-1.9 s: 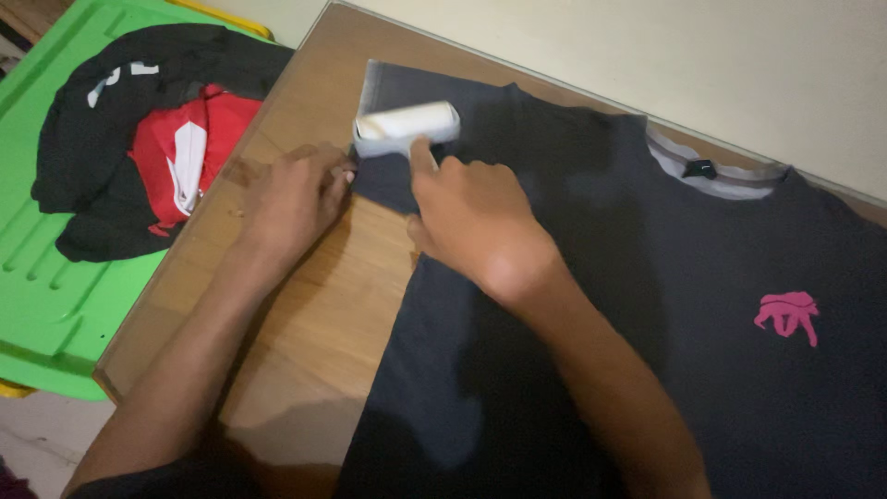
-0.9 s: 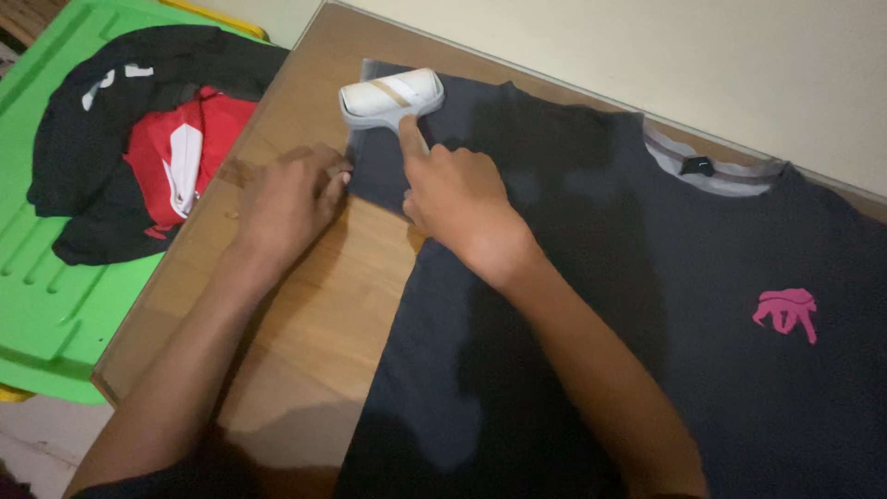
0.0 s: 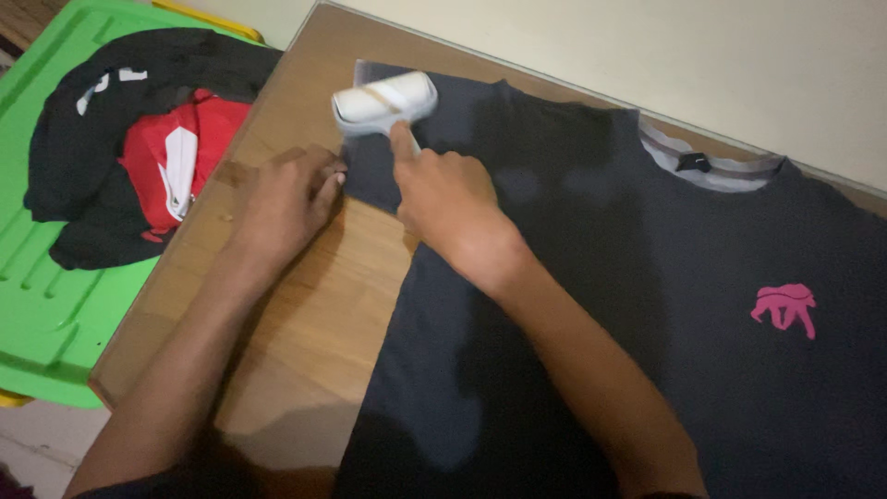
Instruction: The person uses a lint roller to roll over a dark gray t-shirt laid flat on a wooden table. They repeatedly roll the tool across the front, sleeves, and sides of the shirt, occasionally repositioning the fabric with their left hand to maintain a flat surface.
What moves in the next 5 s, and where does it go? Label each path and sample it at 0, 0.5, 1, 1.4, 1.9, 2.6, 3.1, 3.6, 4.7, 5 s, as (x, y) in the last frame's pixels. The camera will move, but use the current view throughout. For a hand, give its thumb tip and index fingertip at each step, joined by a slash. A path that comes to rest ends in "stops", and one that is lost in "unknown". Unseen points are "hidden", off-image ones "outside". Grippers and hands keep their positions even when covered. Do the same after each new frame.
gray-handled white lint roller: (389, 111) (397, 129) (396, 145) (392, 127) (389, 130) (387, 134) (382, 138) (377, 130) (389, 133) (398, 156)
left hand: (340, 179)/(339, 167) (337, 178)/(337, 166) (336, 177)/(332, 164) (337, 177)/(333, 164) (333, 177)/(326, 158) (330, 177)/(322, 168) (328, 177)/(315, 169) (330, 181)/(318, 170) (333, 180)/(314, 184) (332, 183)/(318, 186)
right hand: (409, 196)/(408, 123) (412, 216)/(416, 152) (412, 220)/(416, 157) (406, 218)/(413, 149) (406, 217)/(411, 148) (404, 215)/(409, 150) (404, 214)/(402, 148) (397, 220)/(399, 144) (414, 206)/(405, 147) (434, 227)/(421, 168)

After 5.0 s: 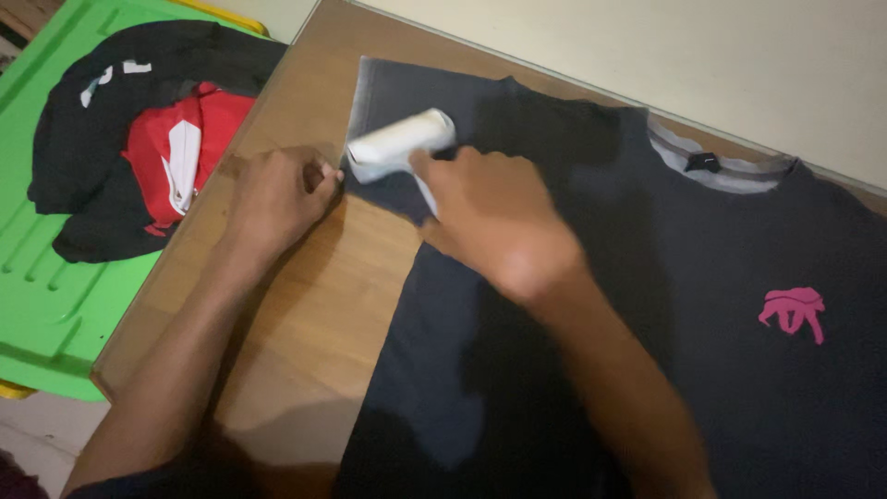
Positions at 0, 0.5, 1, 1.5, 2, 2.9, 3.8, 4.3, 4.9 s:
gray-handled white lint roller: (406, 151) (384, 127) (374, 109) (372, 114) (373, 114) (369, 117) (557, 127) (540, 94) (522, 92)
left hand: (337, 176)/(323, 178) (334, 176)/(321, 179) (343, 183)/(332, 175) (337, 183)/(327, 179) (339, 184)/(329, 179) (333, 184)/(325, 177) (348, 168)/(341, 147) (441, 113)/(435, 72) (440, 109)/(436, 67)
right hand: (439, 224)/(428, 164) (409, 202)/(401, 138) (396, 188)/(391, 125) (393, 192)/(384, 119) (390, 193)/(386, 124) (386, 193)/(385, 130) (588, 173)/(597, 120) (548, 152)/(552, 101) (523, 135)/(534, 100)

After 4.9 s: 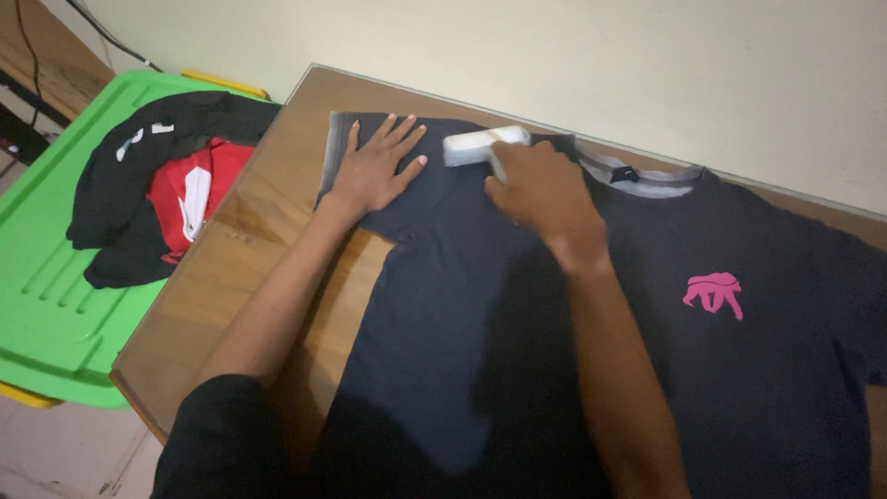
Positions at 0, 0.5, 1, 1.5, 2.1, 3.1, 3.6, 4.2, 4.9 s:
gray-handled white lint roller: (489, 150) (474, 147) (470, 139) (467, 159) (461, 175) (423, 148) (422, 137) (422, 144) (476, 211)
left hand: (422, 163)/(420, 129) (398, 200)/(397, 184) (394, 227)/(397, 202) (391, 238)/(394, 207) (406, 246)/(379, 190) (396, 244)/(377, 190) (395, 244)/(381, 191) (392, 234)/(383, 188) (405, 258)/(411, 242)
right hand: (491, 184)/(500, 156) (473, 185)/(485, 154) (472, 181)/(482, 144) (467, 197)/(476, 166) (461, 214)/(470, 175) (429, 194)/(436, 159) (425, 191)/(430, 147) (439, 198)/(437, 149) (501, 269)/(494, 243)

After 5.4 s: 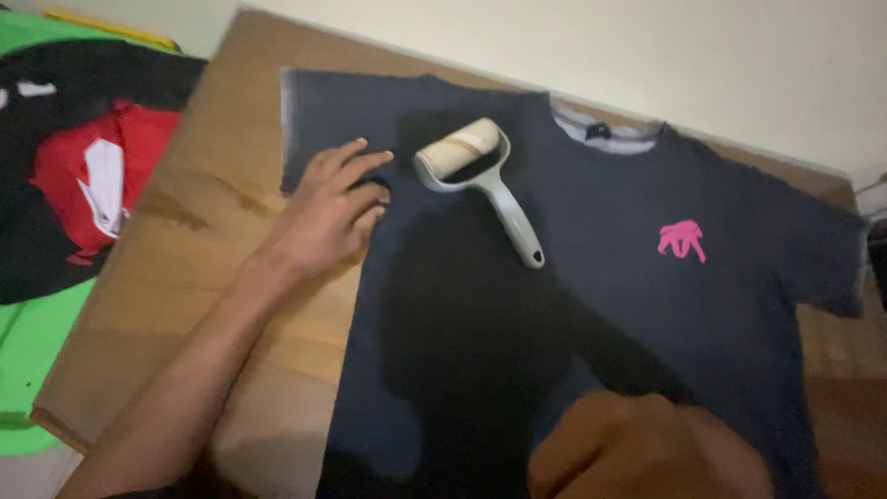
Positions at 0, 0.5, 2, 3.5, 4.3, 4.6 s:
gray-handled white lint roller: (474, 168) (474, 168) (476, 213) (422, 264) (483, 269) (430, 223)
left hand: (380, 216)/(382, 203) (362, 209)/(370, 194) (379, 211)/(388, 194) (381, 215)/(398, 209) (386, 281)/(361, 269) (373, 289)/(353, 273)
right hand: (601, 481)/(614, 498) (569, 439)/(556, 443) (527, 258)/(516, 210) (485, 312)/(456, 259) (542, 332)/(517, 268) (471, 278)/(448, 215)

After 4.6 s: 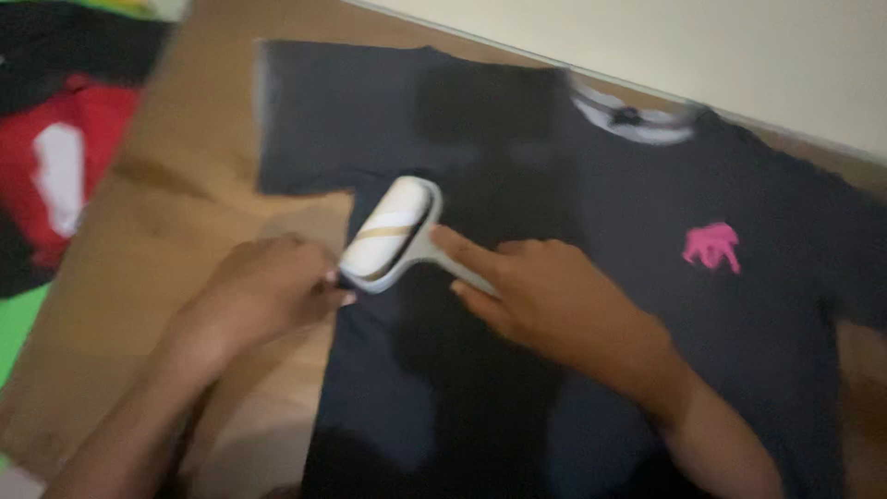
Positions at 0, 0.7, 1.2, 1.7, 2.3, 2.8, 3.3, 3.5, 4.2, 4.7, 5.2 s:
gray-handled white lint roller: (405, 240) (399, 235) (408, 222) (451, 61) (431, 34) (460, 96) (513, 210) (558, 256) (584, 303) (597, 300) (596, 309)
left hand: (350, 303)/(328, 284) (326, 296)/(293, 311) (343, 286)/(303, 295) (306, 144)/(295, 100) (296, 157)/(282, 104) (302, 153)/(297, 114) (435, 230)/(439, 190) (426, 227)/(433, 191) (467, 258)/(464, 209) (471, 276)/(481, 233) (474, 280)/(484, 235)
right hand: (455, 295)/(427, 222) (437, 287)/(424, 221) (458, 266)/(444, 209) (474, 102)/(481, 53) (451, 69)/(459, 33) (486, 132)/(489, 86) (541, 256)/(540, 200) (592, 303)/(582, 246) (645, 329)/(618, 286) (660, 318)/(633, 287) (660, 329)/(630, 293)

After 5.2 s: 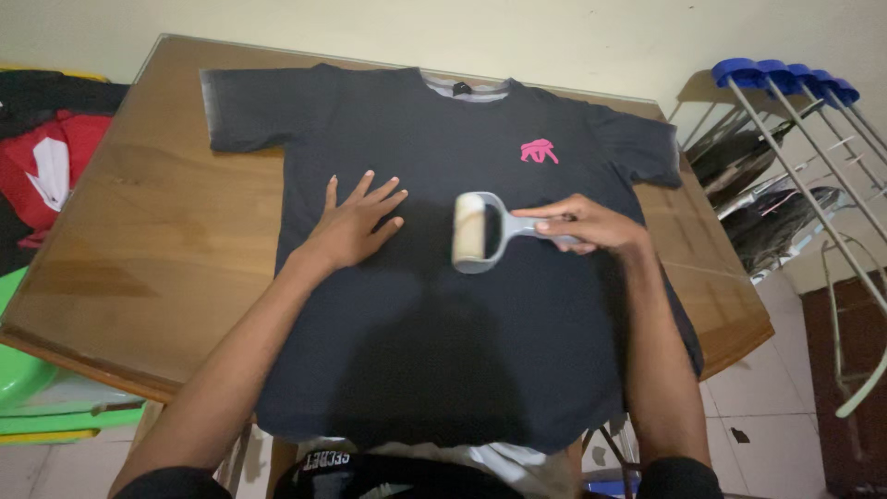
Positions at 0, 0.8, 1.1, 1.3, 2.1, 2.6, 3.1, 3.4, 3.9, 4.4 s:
gray-handled white lint roller: (493, 230) (462, 230) (525, 238) (477, 233) (454, 229) (402, 224) (357, 220) (319, 227) (390, 221) (343, 233)
left hand: (399, 224)/(402, 193) (400, 223)/(404, 193) (401, 223)/(405, 194) (401, 223)/(405, 194) (393, 214)/(398, 189) (270, 194)/(253, 202) (283, 215)/(263, 217) stops
right hand: (537, 229)/(515, 215) (511, 230)/(492, 215) (565, 234)/(540, 223) (524, 232)/(504, 219) (504, 229)/(485, 216) (448, 218)/(428, 206) (393, 198)/(377, 196) (359, 208)/(343, 202) (427, 203)/(411, 200) (384, 216)/(367, 212)

